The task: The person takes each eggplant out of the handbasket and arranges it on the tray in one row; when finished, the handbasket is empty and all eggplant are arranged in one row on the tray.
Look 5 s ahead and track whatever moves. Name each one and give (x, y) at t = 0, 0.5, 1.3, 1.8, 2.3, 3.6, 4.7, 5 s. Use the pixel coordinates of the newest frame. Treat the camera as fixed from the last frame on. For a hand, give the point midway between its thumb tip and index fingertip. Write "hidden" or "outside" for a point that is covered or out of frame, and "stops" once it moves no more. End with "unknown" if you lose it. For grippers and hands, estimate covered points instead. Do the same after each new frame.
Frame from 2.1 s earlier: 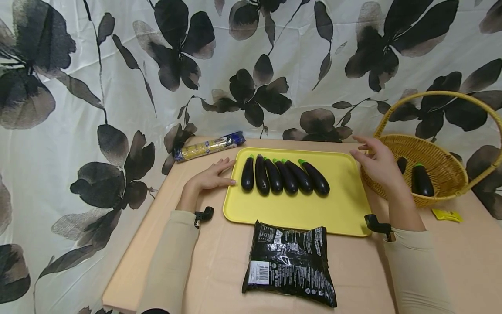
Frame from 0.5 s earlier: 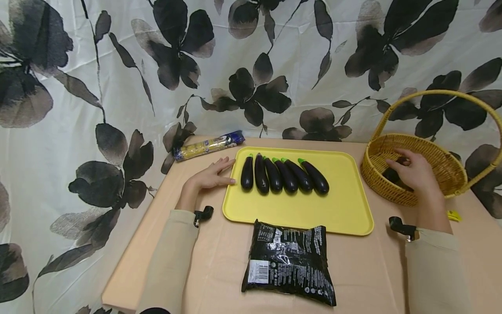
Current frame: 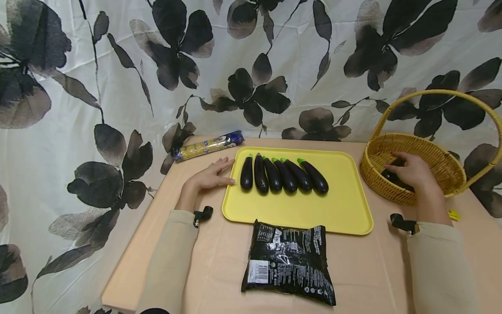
dark purple eggplant with green stem: (394, 169) (389, 167) (397, 152) (390, 141) (366, 144) (333, 173) (329, 177) (329, 177)
right hand: (392, 157) (387, 159) (397, 143) (388, 137) (365, 143) (329, 171) (326, 173) (325, 173)

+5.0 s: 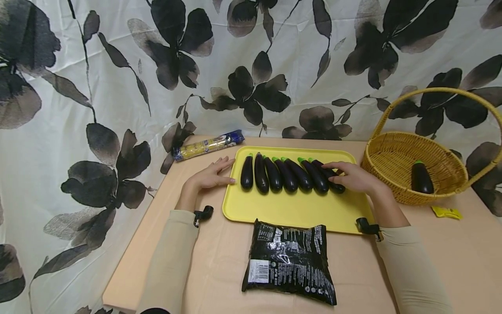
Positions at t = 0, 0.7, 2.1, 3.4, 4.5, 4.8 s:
dark purple eggplant with green stem: (422, 178) (422, 178) (422, 178) (418, 184) (405, 179) (403, 178)
right hand: (326, 172) (325, 173) (343, 152) (411, 161) (402, 170) (400, 171)

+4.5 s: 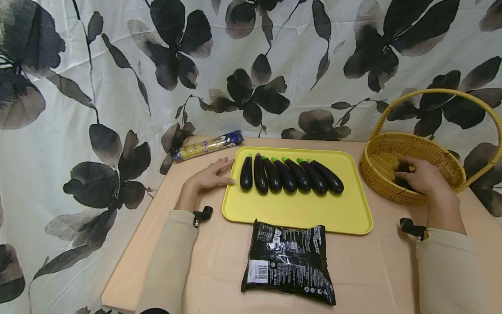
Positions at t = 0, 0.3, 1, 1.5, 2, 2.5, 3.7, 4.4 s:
dark purple eggplant with green stem: (402, 174) (401, 174) (402, 160) (388, 151) (366, 152) (354, 158) (343, 173) (343, 179)
right hand: (399, 166) (397, 167) (399, 149) (384, 143) (364, 146) (352, 151) (339, 165) (338, 171)

